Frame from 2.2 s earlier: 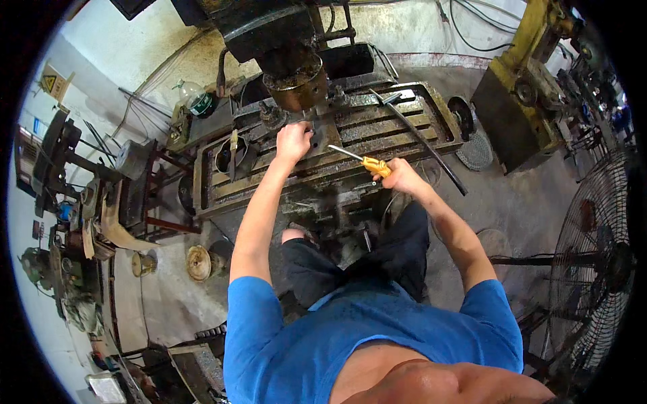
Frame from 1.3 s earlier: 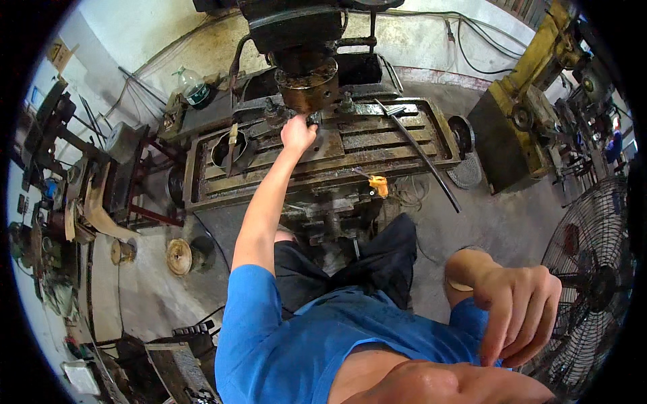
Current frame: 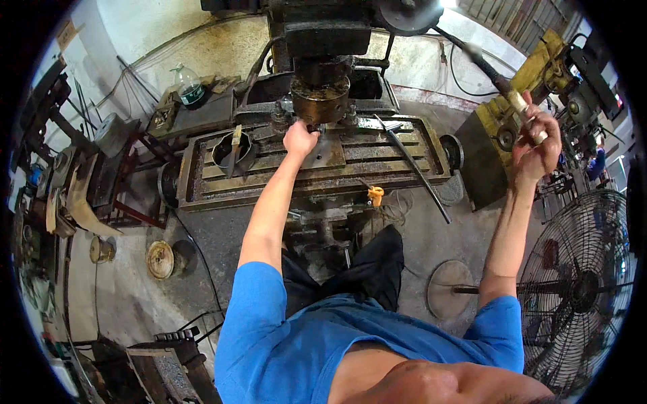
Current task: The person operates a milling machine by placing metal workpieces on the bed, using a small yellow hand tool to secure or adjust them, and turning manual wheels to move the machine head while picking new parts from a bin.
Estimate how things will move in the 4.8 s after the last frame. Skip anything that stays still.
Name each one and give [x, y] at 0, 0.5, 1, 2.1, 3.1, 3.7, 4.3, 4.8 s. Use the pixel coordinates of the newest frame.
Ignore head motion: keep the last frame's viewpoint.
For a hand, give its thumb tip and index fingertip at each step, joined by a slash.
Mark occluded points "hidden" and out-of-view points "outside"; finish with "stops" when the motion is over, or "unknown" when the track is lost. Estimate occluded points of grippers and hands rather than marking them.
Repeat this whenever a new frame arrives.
yellow air blow gun: [375, 195] [375, 195] [375, 195] [375, 195] [375, 195] [375, 195] [378, 190] [412, 174]
long feed lever with pale grip: [495, 77] [502, 89] [503, 102] [497, 103] hidden [507, 37] [591, 72] [591, 72]
small metal workpiece: hidden hidden hidden hidden hidden hidden [126, 355] [137, 296]
left hand: [318, 134]/[306, 132] [318, 133]/[306, 131] [284, 171]/[282, 161] [218, 212]/[217, 201] [184, 399]/[181, 402] [182, 393]/[180, 394] [127, 355]/[125, 352] [127, 299]/[134, 296]
right hand: [550, 139]/[537, 113] [538, 150]/[527, 126] [523, 157]/[515, 138] [511, 160]/[507, 142] [540, 80]/[539, 68] [573, 62]/[571, 41] [383, 209]/[381, 203] [401, 201]/[393, 175]

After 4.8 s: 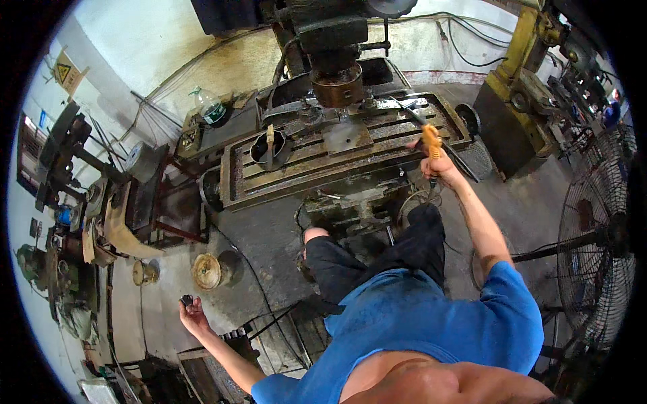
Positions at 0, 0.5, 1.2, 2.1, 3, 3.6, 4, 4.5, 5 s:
yellow air blow gun: [432, 139] [362, 124] [365, 134] [385, 141] [415, 138] [405, 168] stops
long feed lever with pale grip: outside outside outside outside outside outside outside [460, 5] [453, 22]
small metal workpiece: [187, 300] [197, 297] [220, 253] [316, 179] [344, 133] [345, 125] [341, 120] stops
left hand: [178, 303]/[185, 300] [186, 297]/[194, 296] [210, 256]/[215, 250] [308, 172]/[313, 174] [338, 137]/[342, 128] [347, 129]/[344, 124] [342, 124]/[334, 122] stops
right hand: [427, 165]/[416, 144] [374, 137]/[380, 135] [380, 149]/[388, 145] [399, 152]/[404, 148] [418, 153]/[407, 146] [426, 185]/[422, 178] [455, 160]/[448, 150] [546, 34]/[524, 10] [531, 69]/[516, 51]

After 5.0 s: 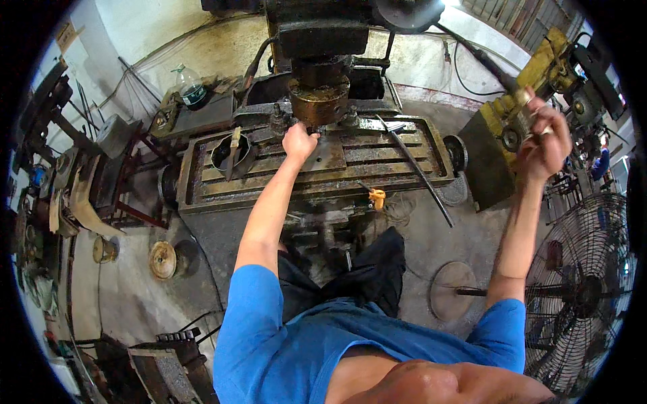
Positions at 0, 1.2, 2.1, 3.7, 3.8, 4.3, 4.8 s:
yellow air blow gun: [377, 198] [377, 198] [377, 198] [377, 198] [377, 198] [378, 193] [408, 180]
long feed lever with pale grip: [492, 68] [490, 85] [477, 93] [506, 49] [531, 54] [525, 29] [525, 29]
small metal workpiece: hidden hidden hidden hidden outside [143, 315] [158, 278]
left hand: [318, 135]/[305, 134] [309, 137]/[301, 129] [268, 177]/[268, 171] outside outside [140, 316]/[137, 312] [160, 275]/[161, 278]
right hand: [549, 133]/[537, 106] [524, 148]/[521, 122] [500, 161]/[499, 141] [566, 66]/[550, 49] [575, 64]/[568, 43] [381, 204]/[378, 205] [400, 203]/[392, 178]

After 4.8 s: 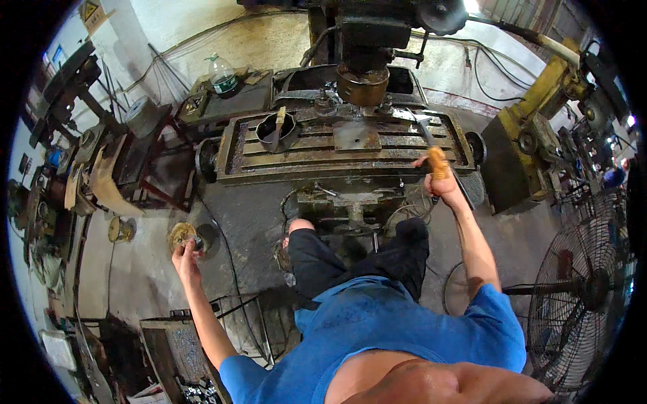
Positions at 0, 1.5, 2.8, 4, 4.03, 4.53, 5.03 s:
yellow air blow gun: [437, 162] [311, 257] [386, 139] [406, 179] stops
long feed lever with pale grip: [531, 35] [531, 35] [531, 35] [531, 35] [531, 35] [514, 65] [504, 72]
small metal workpiece: [188, 242] [246, 231] [346, 132] [349, 118] [349, 118] [350, 117] [345, 115]
left hand: [190, 239]/[191, 243] [244, 228]/[242, 224] [345, 139]/[346, 129] [352, 123]/[344, 116] [353, 123]/[345, 116] [355, 123]/[342, 119] [349, 121]/[340, 113]
right hand: [430, 182]/[423, 159] [348, 267]/[331, 250] [396, 154]/[400, 155] [488, 130]/[486, 107] [510, 113]/[510, 88] [563, 114]/[548, 92] [542, 127]/[536, 108]

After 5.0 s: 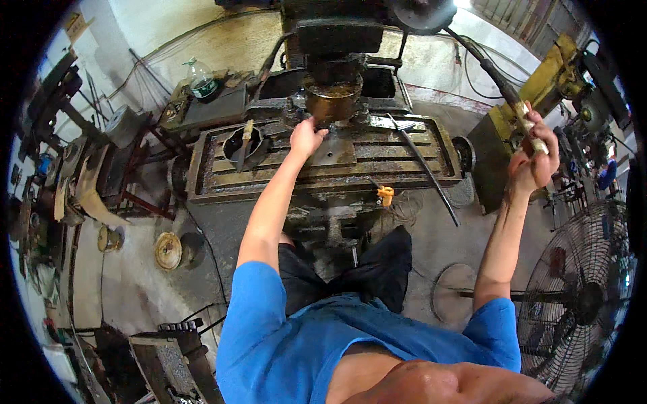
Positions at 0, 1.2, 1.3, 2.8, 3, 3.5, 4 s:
long feed lever with pale grip: [502, 84] [500, 75] [500, 74] [498, 94] [492, 94] [485, 95] [491, 92]
wooden-handled oil brush: [246, 141] [228, 162] [228, 163] [315, 134] [297, 138] [250, 139] [249, 140]
left hand: [325, 132]/[315, 123] [212, 178]/[212, 172] [210, 180]/[211, 173] [302, 141]/[302, 141] [280, 148]/[281, 147] [250, 159]/[244, 149] [169, 222]/[158, 215]
right hand: [543, 152]/[537, 127] [539, 145]/[541, 119] [540, 145]/[541, 120] [521, 162]/[523, 142] [519, 163]/[520, 145] [513, 168]/[509, 153] [525, 153]/[518, 136]

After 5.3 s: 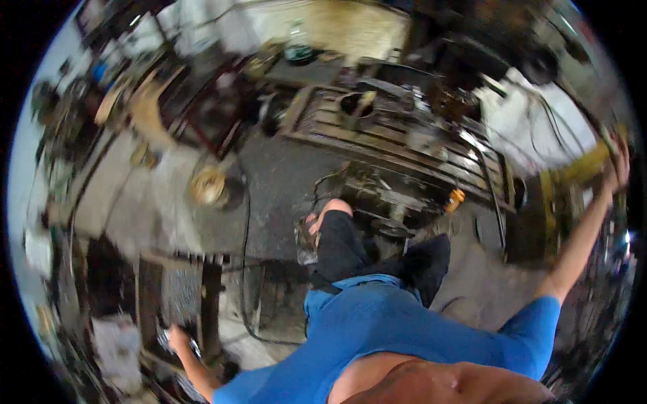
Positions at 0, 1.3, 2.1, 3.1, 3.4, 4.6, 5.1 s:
yellow air blow gun: [455, 199] [448, 170] [372, 207] [470, 173] [466, 176] [457, 199] [457, 199]
long feed lever with pale grip: [591, 109] [608, 118] [608, 118] [608, 118] [608, 118] [608, 118] [605, 108]
small metal workpiece: hidden [197, 205] [309, 178] [421, 133] [420, 136] [430, 127] [426, 124]
left hand: [180, 329]/[178, 328] [188, 203]/[195, 202] [304, 171]/[305, 172] [420, 142]/[416, 132] [417, 140]/[417, 133] [429, 135]/[430, 129] [427, 129]/[421, 122]
right hand: [614, 145]/[622, 135] [454, 194]/[459, 192] [397, 232]/[398, 224] [473, 195]/[473, 196] [475, 194]/[473, 193] [485, 222]/[485, 212] unknown

